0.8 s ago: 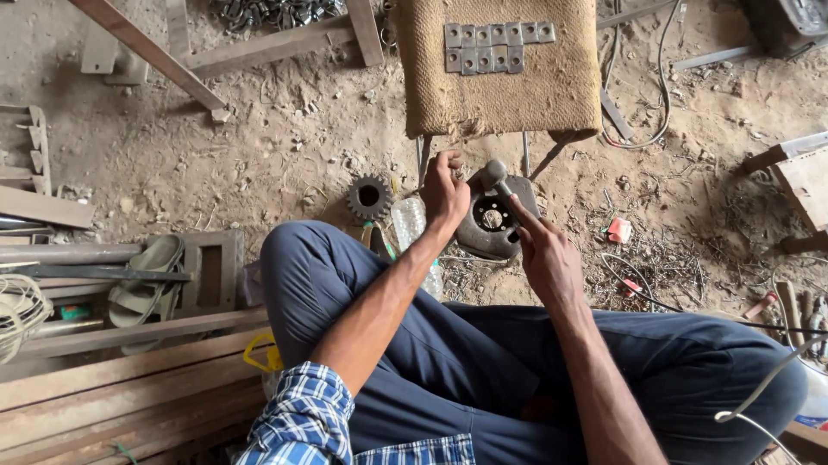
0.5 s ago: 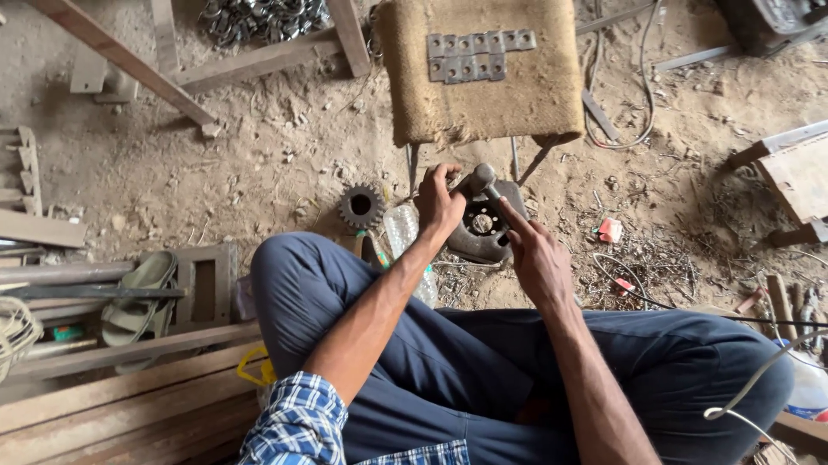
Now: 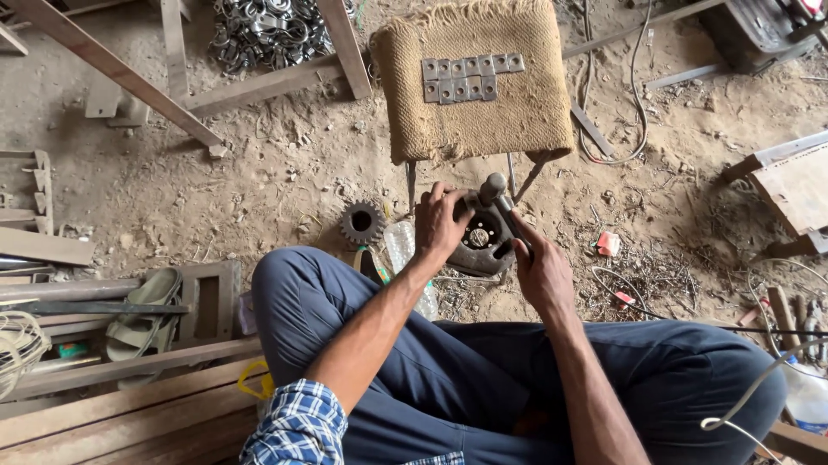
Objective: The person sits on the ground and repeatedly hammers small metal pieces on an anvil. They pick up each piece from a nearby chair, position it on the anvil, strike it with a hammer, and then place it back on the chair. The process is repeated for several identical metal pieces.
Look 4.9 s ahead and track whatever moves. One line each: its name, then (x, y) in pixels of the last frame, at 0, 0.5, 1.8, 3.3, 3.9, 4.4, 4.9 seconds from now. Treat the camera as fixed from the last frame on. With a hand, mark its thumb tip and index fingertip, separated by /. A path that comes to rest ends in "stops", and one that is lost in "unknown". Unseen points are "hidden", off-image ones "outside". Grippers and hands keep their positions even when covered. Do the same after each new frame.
left hand: (476, 203)/(464, 183) (473, 205)/(461, 177) (475, 215)/(462, 194) (467, 219)/(457, 199) (465, 220)/(456, 199) stops
right hand: (513, 242)/(515, 211) (512, 242)/(514, 212) (515, 246)/(512, 210) (497, 270)/(511, 214) stops

